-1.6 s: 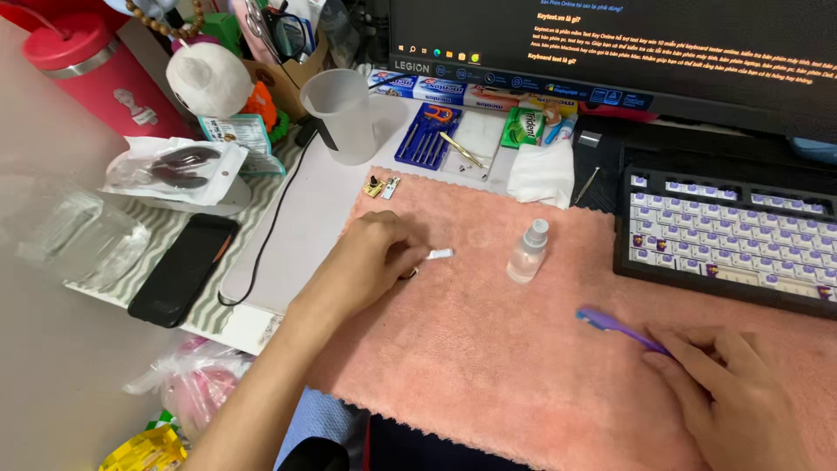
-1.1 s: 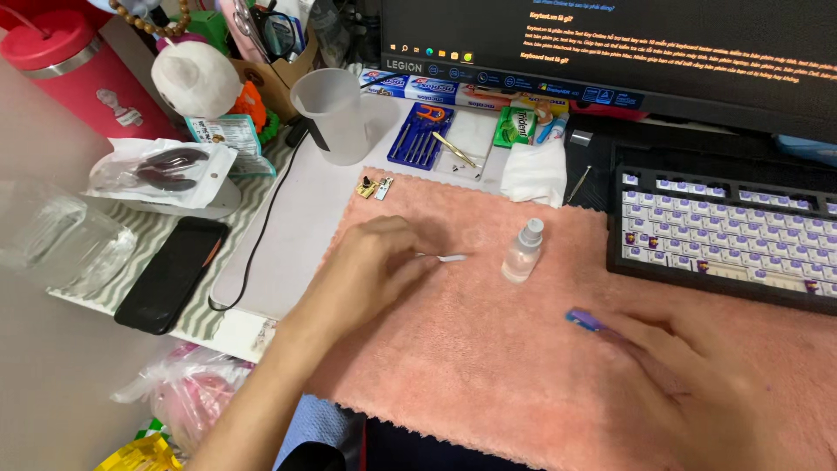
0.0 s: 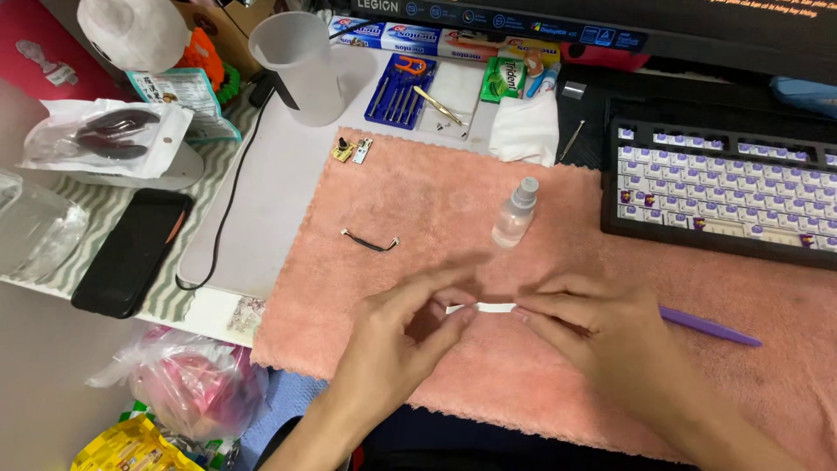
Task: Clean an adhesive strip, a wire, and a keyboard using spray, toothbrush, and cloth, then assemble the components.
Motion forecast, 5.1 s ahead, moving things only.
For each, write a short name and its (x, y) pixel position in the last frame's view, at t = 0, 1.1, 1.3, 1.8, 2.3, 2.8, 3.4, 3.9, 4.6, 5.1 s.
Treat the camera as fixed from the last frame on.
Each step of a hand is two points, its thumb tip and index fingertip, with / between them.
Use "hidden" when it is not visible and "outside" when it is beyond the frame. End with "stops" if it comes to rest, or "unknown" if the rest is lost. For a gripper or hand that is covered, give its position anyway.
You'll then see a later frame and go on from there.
white flat ribbon strip: (484, 307) (454, 308) (468, 310) (444, 290) (468, 283) (479, 289) (470, 289) (471, 290) (455, 276) (457, 299)
small clear spray bottle: (514, 216) (514, 216) (514, 216) (514, 216) (554, 348) (536, 359) (530, 355) (567, 357) (593, 333) (554, 361)
left hand: (475, 317)/(480, 264) (424, 309)/(432, 285) (436, 310)/(434, 290) (437, 304)/(425, 289) (444, 304)/(436, 282) (458, 310)/(449, 290) (456, 311)/(446, 289) (454, 311)/(444, 289) (448, 328)/(466, 311) (438, 353)/(449, 337)
right hand: (522, 319)/(512, 301) (495, 320)/(489, 312) (504, 324)/(488, 300) (504, 235)/(530, 174) (511, 365)/(538, 277) (500, 364)/(515, 302) (509, 367)/(511, 308) (546, 367)/(551, 307) (544, 335)/(573, 265) (526, 373)/(506, 311)

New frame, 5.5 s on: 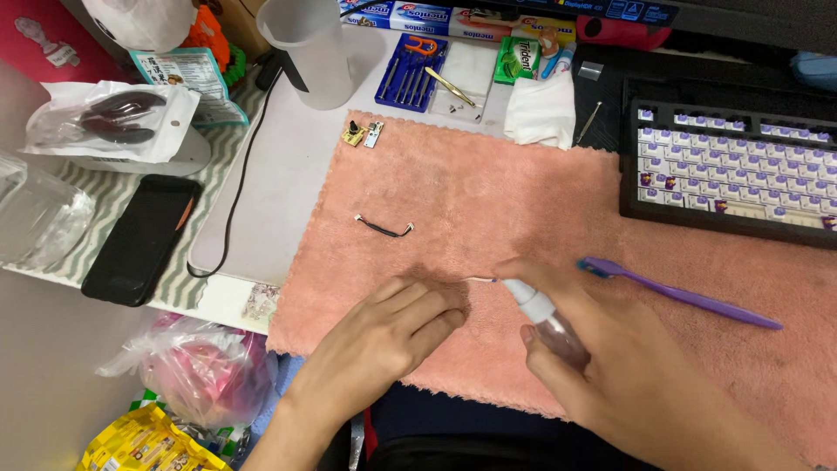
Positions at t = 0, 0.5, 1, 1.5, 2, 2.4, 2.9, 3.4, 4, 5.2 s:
white flat ribbon strip: (473, 279) (458, 280) (478, 278) (494, 277) (492, 277) (485, 281) (508, 276) (498, 274) (491, 272) (498, 270)
small clear spray bottle: (549, 324) (569, 305) (626, 318) (637, 318) (567, 297) (533, 276) (521, 161) (518, 167) stops
purple toothbrush: (677, 293) (677, 293) (677, 293) (677, 293) (677, 293) (677, 293) (677, 293) (672, 289) (544, 285) (529, 301)
left hand: (451, 327)/(460, 314) (472, 294)/(434, 284) (477, 250)/(467, 244) (528, 331)/(479, 285) (539, 355)/(475, 284) (542, 354)/(475, 284) (531, 330)/(482, 290) (498, 327)/(486, 286) (489, 324)/(480, 281) (488, 334)/(468, 297)
right hand: (534, 347)/(489, 281) (554, 327)/(522, 263) (609, 339)/(581, 268) (619, 331)/(596, 266) (560, 317)/(535, 253) (519, 286)/(502, 244) (500, 191)/(503, 122) (676, 296)/(678, 288) (568, 303)/(556, 302) (546, 322)/(537, 308)

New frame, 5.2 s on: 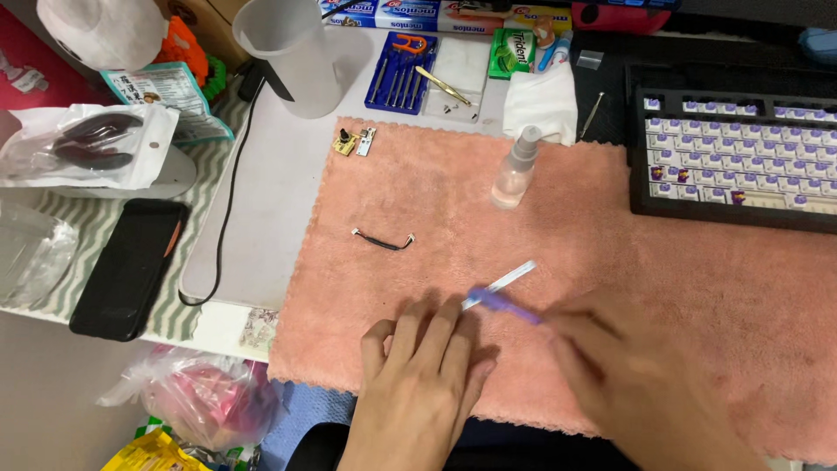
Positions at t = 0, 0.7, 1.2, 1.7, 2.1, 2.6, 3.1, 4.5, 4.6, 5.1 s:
white flat ribbon strip: (501, 283) (490, 286) (495, 283) (502, 271) (520, 257) (506, 273) (511, 307) (379, 148) (378, 148) (361, 154)
purple toothbrush: (536, 318) (530, 329) (527, 329) (627, 304) (749, 326) (702, 330) (615, 304) (643, 327) (644, 331) (640, 326)
left hand: (494, 352)/(471, 314) (498, 369)/(467, 323) (501, 375)/(472, 327) (510, 311)/(482, 271) (525, 266)/(496, 292) (535, 299)/(515, 322) (510, 314)/(535, 274) (377, 141)/(390, 141) (361, 157)/(383, 153) (354, 242)/(372, 219)
right hand: (555, 336)/(544, 321) (556, 334)/(547, 336) (540, 350)/(540, 341) (628, 320)/(628, 326) (705, 330)/(702, 327) (682, 340)/(655, 321) (607, 312)/(578, 294) (657, 334)/(618, 305) (657, 333)/(625, 315) (651, 336)/(613, 311)

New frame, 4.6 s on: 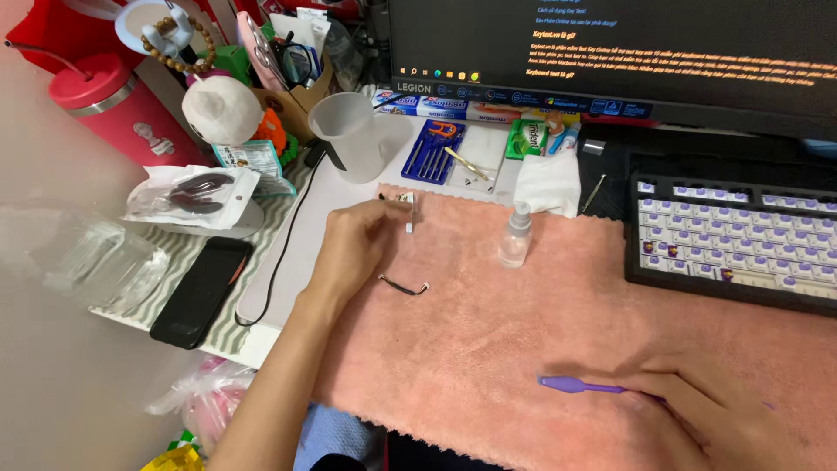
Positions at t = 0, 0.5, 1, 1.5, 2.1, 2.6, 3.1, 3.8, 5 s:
short black wire with white connectors: (403, 289) (403, 289) (406, 287) (452, 298) (473, 332) (485, 342) (487, 344) (490, 348) (478, 363)
small clear spray bottle: (515, 237) (515, 237) (515, 237) (515, 237) (596, 318) (556, 410) (560, 407) (571, 408) (540, 274)
purple toothbrush: (617, 389) (612, 382) (667, 355) (698, 373) stops
left hand: (393, 222)/(411, 219) (380, 289)/(396, 271) (396, 293)/(391, 293) (438, 320)/(443, 282) (454, 331)/(477, 310) (468, 343)/(485, 322) (470, 350)/(486, 324) (476, 353)/(493, 330) (469, 347)/(468, 343)
right hand: (639, 396)/(612, 377) (630, 396)/(597, 371) (687, 362)/(677, 342) (513, 303)/(564, 202) (586, 356)/(580, 248) (529, 428)/(515, 363) (521, 421)/(516, 356) (533, 417)/(538, 358) (515, 296)/(516, 232)

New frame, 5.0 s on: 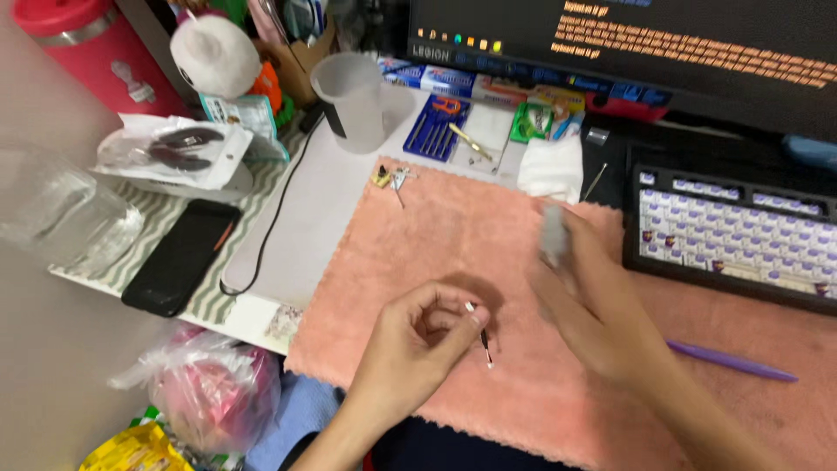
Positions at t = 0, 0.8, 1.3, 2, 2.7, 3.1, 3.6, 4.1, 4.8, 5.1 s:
short black wire with white connectors: (483, 336) (477, 313) (464, 317) (441, 305) (441, 305) (435, 309) (419, 312) hidden hidden hidden
small clear spray bottle: (555, 249) (466, 131) (341, 156) (322, 171) stops
pink cloth: (549, 334) (549, 334) (549, 334) (549, 334) (549, 334) (556, 324) (552, 329) (562, 323) (569, 331) (593, 333)
left hand: (485, 316)/(483, 312) (461, 305)/(446, 304) (449, 303)/(437, 309) (409, 343)/(415, 292) (395, 415)/(410, 345) (317, 353)/(320, 351) (388, 319)/(382, 318) (444, 361)/(438, 305) (457, 356)/(452, 319) (430, 311)/(467, 291)
right hand: (535, 266)/(537, 203) (441, 135)/(457, 105) (324, 172)/(317, 127) (513, 307)/(508, 296) (466, 359)/(450, 317) (473, 313)/(450, 296) (424, 300)/(415, 285) (518, 331)/(506, 304) (503, 345)/(490, 328) (527, 342)/(508, 325)

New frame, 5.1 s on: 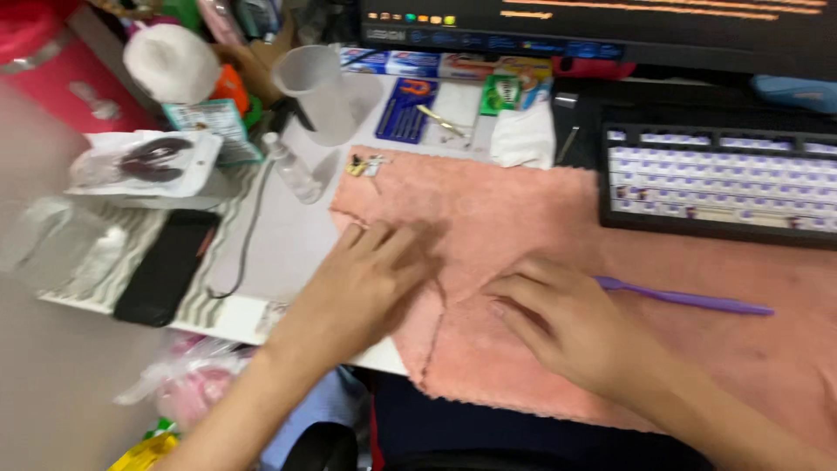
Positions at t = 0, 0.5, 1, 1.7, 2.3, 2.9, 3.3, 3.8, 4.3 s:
short black wire with white connectors: hidden (402, 295) (393, 297) (498, 259) (514, 229) (557, 191) (563, 189) (571, 203) (561, 208)
pink cloth: (569, 294) (557, 292) (544, 278) stops
small white circuit board: (374, 165) (374, 165) (374, 165) (374, 165) (374, 165) hidden hidden hidden (392, 166)
left hand: (405, 291)/(439, 267) (284, 345)/(286, 336) (335, 324)/(332, 319) (340, 174)/(361, 150) (391, 151)/(379, 131) (396, 152)/(396, 144) (389, 149)/(398, 134) (403, 148)/(406, 147) (417, 154)/(410, 154)
right hand: (497, 307)/(479, 294) (467, 297)/(455, 290) (407, 296)/(406, 298) (508, 263)/(502, 248) (524, 245)/(518, 233) (568, 208)/(544, 199) (568, 208)/(552, 203) (582, 201)/(565, 190) (577, 204)/(572, 194)

